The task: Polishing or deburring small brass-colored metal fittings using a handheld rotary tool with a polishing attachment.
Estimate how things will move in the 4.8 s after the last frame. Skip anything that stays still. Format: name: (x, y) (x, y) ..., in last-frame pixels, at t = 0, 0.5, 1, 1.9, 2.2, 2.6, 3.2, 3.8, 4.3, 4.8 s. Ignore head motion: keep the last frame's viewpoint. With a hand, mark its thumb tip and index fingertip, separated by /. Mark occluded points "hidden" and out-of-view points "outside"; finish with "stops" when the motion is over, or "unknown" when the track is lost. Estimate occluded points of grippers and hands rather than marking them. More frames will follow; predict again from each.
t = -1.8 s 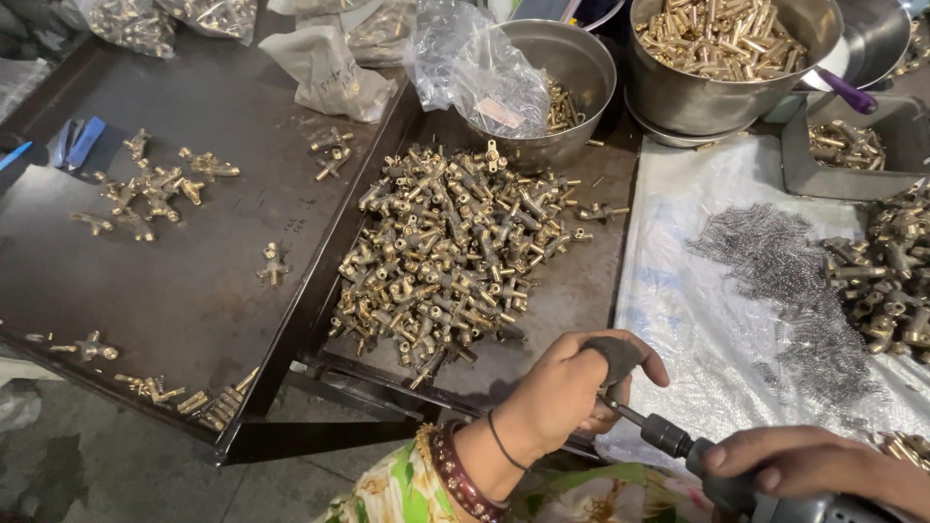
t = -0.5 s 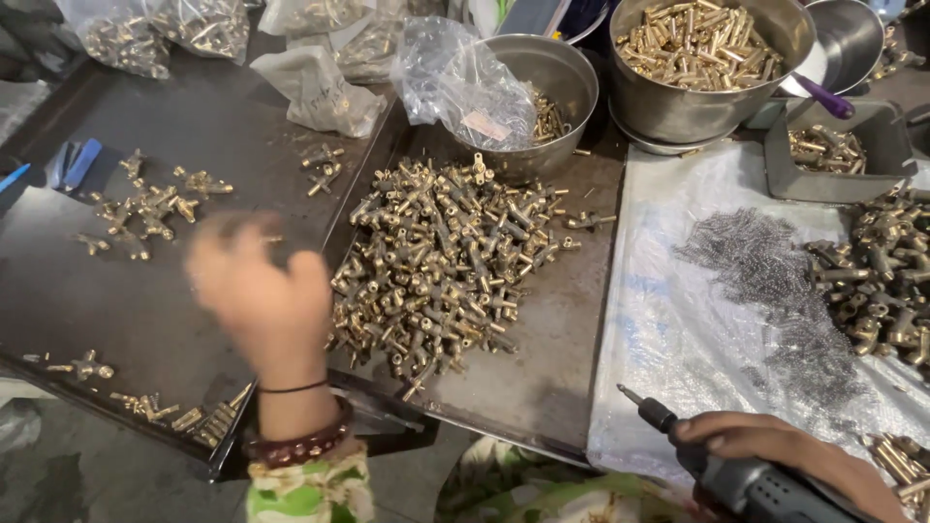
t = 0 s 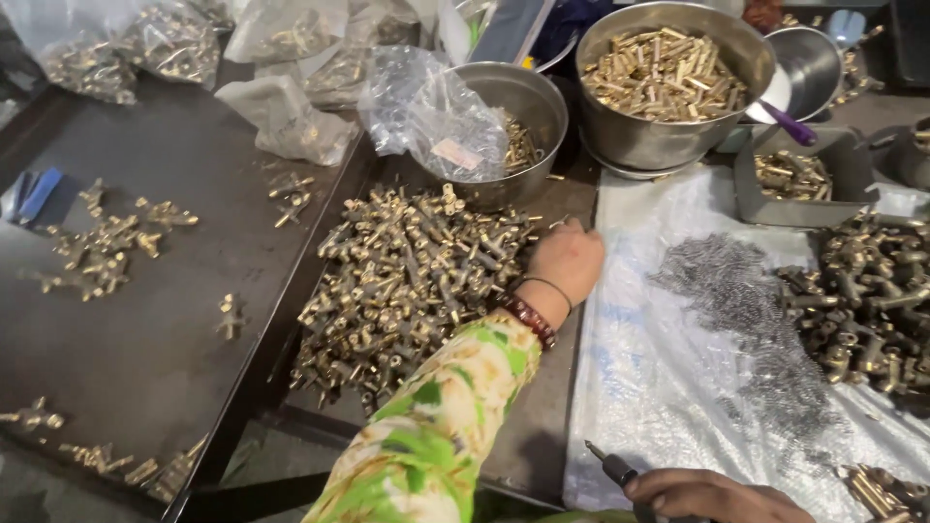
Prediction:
gray handheld rotary tool: (668, 501) (702, 506) (743, 505) (751, 442) (752, 450) (752, 455) (739, 451) (742, 492) outside (678, 519)
brass valve fitting: (570, 227) (509, 320) (564, 421) (562, 440) (568, 437) (540, 416) (537, 420) (538, 432) (543, 435) (534, 431)
left hand: (585, 256)/(585, 247) (529, 340)/(541, 316) (575, 375)/(591, 417) (562, 400)/(592, 397) (572, 412)/(597, 409) (545, 362)/(583, 391) (551, 382)/(587, 386) (561, 381)/(594, 404) (586, 390)/(611, 432) (545, 381)/(564, 400)
right hand: (693, 522)/(667, 508) (703, 520)/(677, 479) outside/(706, 457) (756, 452)/(716, 401) (749, 469)/(709, 406) (758, 497)/(739, 416) (738, 486)/(723, 412) (754, 504)/(742, 442) outside outside

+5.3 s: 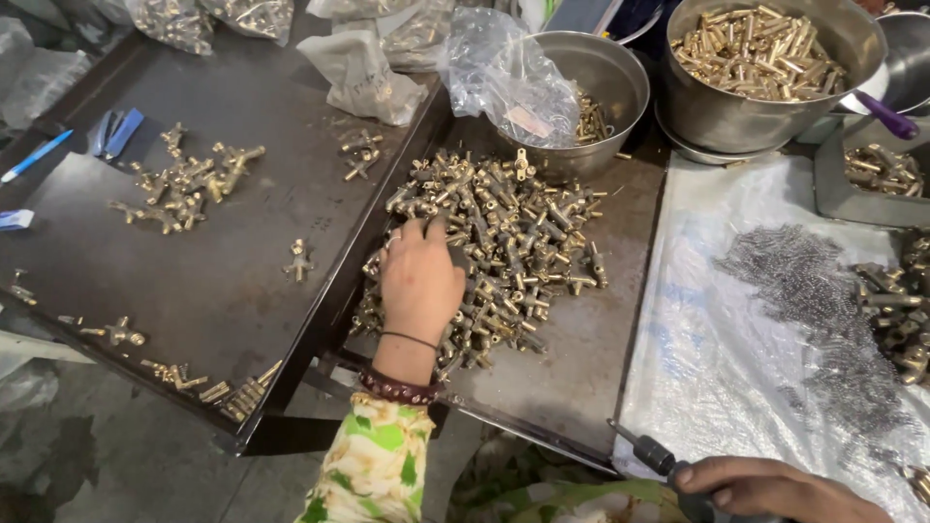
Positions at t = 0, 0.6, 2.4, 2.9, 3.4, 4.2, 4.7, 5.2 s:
gray handheld rotary tool: (712, 500) (776, 489) (737, 505) (721, 496) (778, 487) (791, 485) (795, 477) (774, 482)
brass valve fitting: (417, 232) (590, 368) (576, 349) (201, 214) stops
brass valve fitting: hidden hidden hidden (420, 229) (556, 313) (621, 384) (617, 383) (259, 192)
left hand: (449, 263)/(441, 219) (579, 341)/(599, 333) (578, 341)/(590, 361) (436, 252)/(432, 225) (554, 303)/(563, 288) (619, 330)/(650, 376) (594, 346)/(617, 357) (431, 235)/(438, 194)
right hand: outside/(730, 502) (791, 502)/(754, 460) outside/(747, 514) outside/(732, 497) (802, 500)/(768, 454) (806, 502)/(783, 438) (777, 502)/(781, 434) (790, 498)/(773, 441)

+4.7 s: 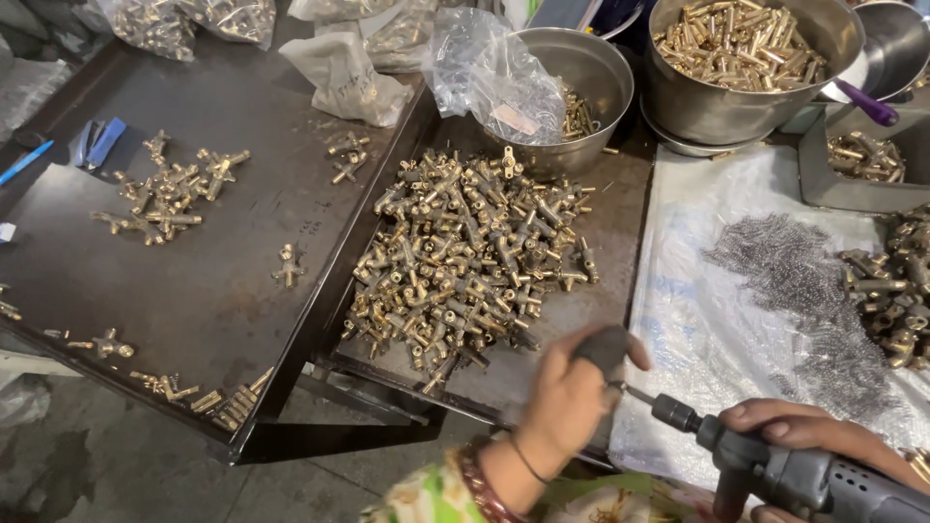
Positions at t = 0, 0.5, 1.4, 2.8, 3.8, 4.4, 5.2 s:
gray handheld rotary tool: (788, 472) (767, 477) (795, 471) (840, 438) (787, 452) (771, 440) (781, 443)
brass valve fitting: (609, 381) (240, 195) hidden hidden hidden hidden hidden
brass valve fitting: hidden (415, 206) (627, 378) hidden hidden hidden hidden
brass valve fitting: hidden hidden hidden hidden hidden (427, 223) (575, 346)
left hand: (586, 345)/(609, 355) (419, 235)/(425, 193) (635, 331)/(651, 374) (410, 225)/(394, 207) (414, 261)/(415, 236) (438, 242)/(431, 216) (571, 310)/(578, 341)
right hand: (770, 497)/(773, 430) (783, 492)/(765, 435) (771, 489)/(773, 421) (820, 466)/(829, 405) (757, 471)/(772, 404) (734, 465)/(737, 398) (745, 468)/(766, 395)

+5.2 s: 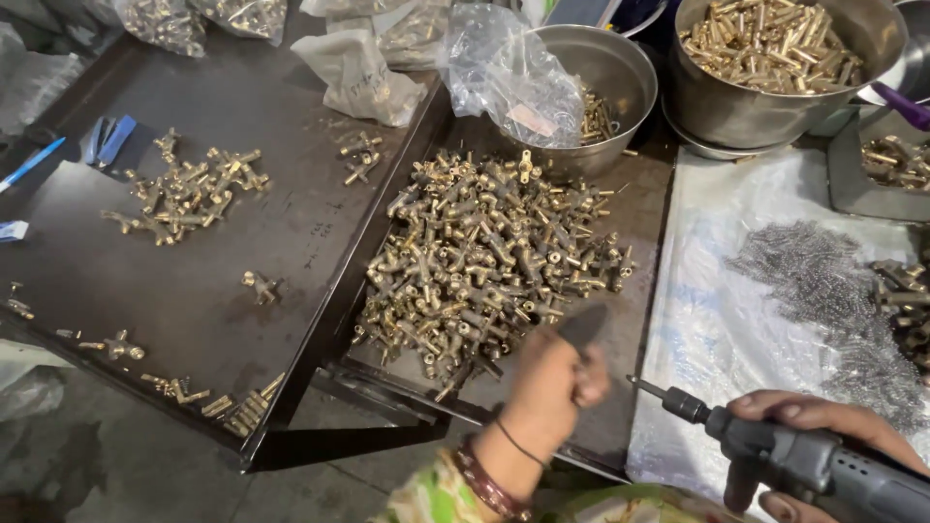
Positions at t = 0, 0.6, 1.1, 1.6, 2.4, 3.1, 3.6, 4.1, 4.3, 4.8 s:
gray handheld rotary tool: (796, 459) (812, 474) (802, 497) (818, 486) (822, 492) (836, 493) outside (822, 515) (805, 510) (806, 521)
brass valve fitting: (584, 357) (626, 378) (637, 392) (320, 209) (262, 190) (262, 190) (262, 190) (262, 190) (262, 190) hidden
brass valve fitting: hidden hidden hidden hidden (613, 343) (642, 400) (647, 421) (365, 255) (279, 204) (250, 212)
left hand: (579, 318)/(586, 350) (622, 317)/(665, 377) (642, 348)/(674, 378) (486, 246)/(477, 195) (615, 346)/(626, 339) (654, 341)/(697, 402) (686, 392)/(711, 441) (453, 266)/(445, 259) (559, 274)/(548, 229) (603, 309)/(606, 300)
right hand: (758, 483)/(781, 409) (778, 506)/(797, 423) (827, 506)/(785, 464) (780, 502)/(800, 437) (805, 517)/(797, 447) (819, 518)/(825, 443) outside (857, 511)/(820, 495) (849, 509)/(801, 483) outside/(806, 497)

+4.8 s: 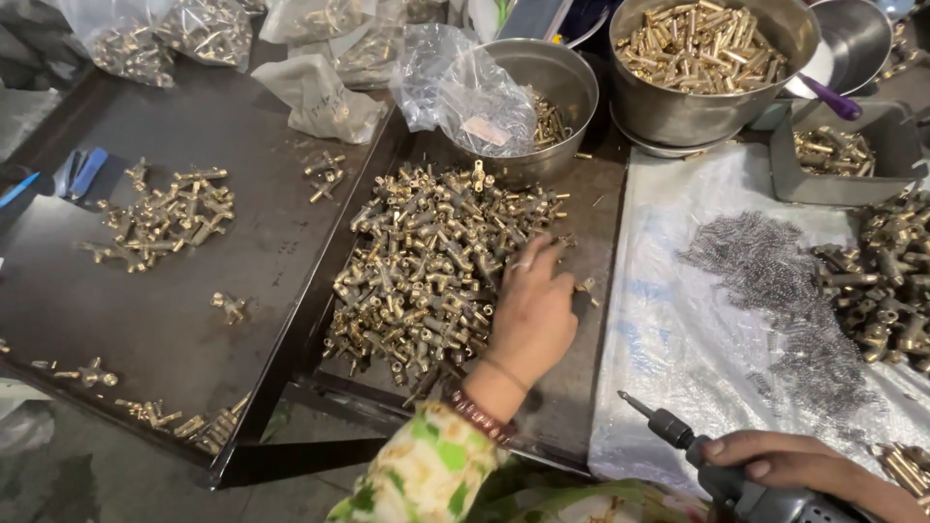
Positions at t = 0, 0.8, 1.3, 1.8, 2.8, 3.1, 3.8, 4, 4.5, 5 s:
gray handheld rotary tool: (756, 491) (760, 477) (759, 477) (777, 428) (775, 466) (781, 465) (784, 461) (786, 469) (721, 497) (756, 480)
brass valve fitting: (549, 256) (579, 371) (595, 376) (587, 372) hidden hidden hidden hidden hidden hidden
brass valve fitting: hidden hidden hidden hidden (560, 219) (612, 275) (607, 366) (606, 367) (601, 379) hidden
left hand: (560, 300)/(564, 291) (601, 342)/(607, 349) (604, 328)/(618, 376) (581, 327)/(616, 355) (578, 246)/(571, 246) (597, 297)/(607, 275) (614, 313)/(636, 371) (616, 315)/(644, 368) (629, 344)/(646, 384) (423, 284)/(417, 277)
right hand: (809, 496)/(755, 468) (775, 490)/(734, 444) (785, 491)/(752, 430) (771, 464)/(765, 386) (751, 493)/(752, 425) (752, 480)/(764, 415) (748, 480)/(765, 416) (752, 488)/(764, 421) (740, 515)/(716, 497) (793, 494)/(764, 467)

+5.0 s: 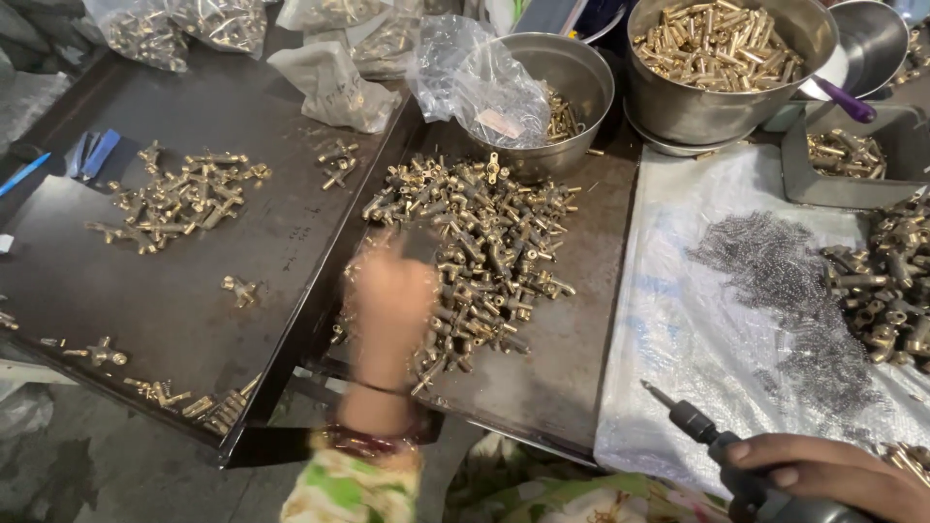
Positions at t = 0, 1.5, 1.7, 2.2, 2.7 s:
gray handheld rotary tool: (770, 490) (778, 460) (785, 469) (790, 438) (782, 450)
brass valve fitting: hidden (606, 385) (606, 379) (604, 366) (606, 371)
left hand: (435, 284)/(430, 276) (621, 334)/(637, 380) (615, 326)/(631, 371) (589, 307)/(631, 341) (597, 325)/(631, 345)
right hand: (808, 504)/(779, 476) (748, 490)/(767, 412) (756, 496)/(768, 419) (756, 465)/(773, 395) (758, 482)/(769, 412)

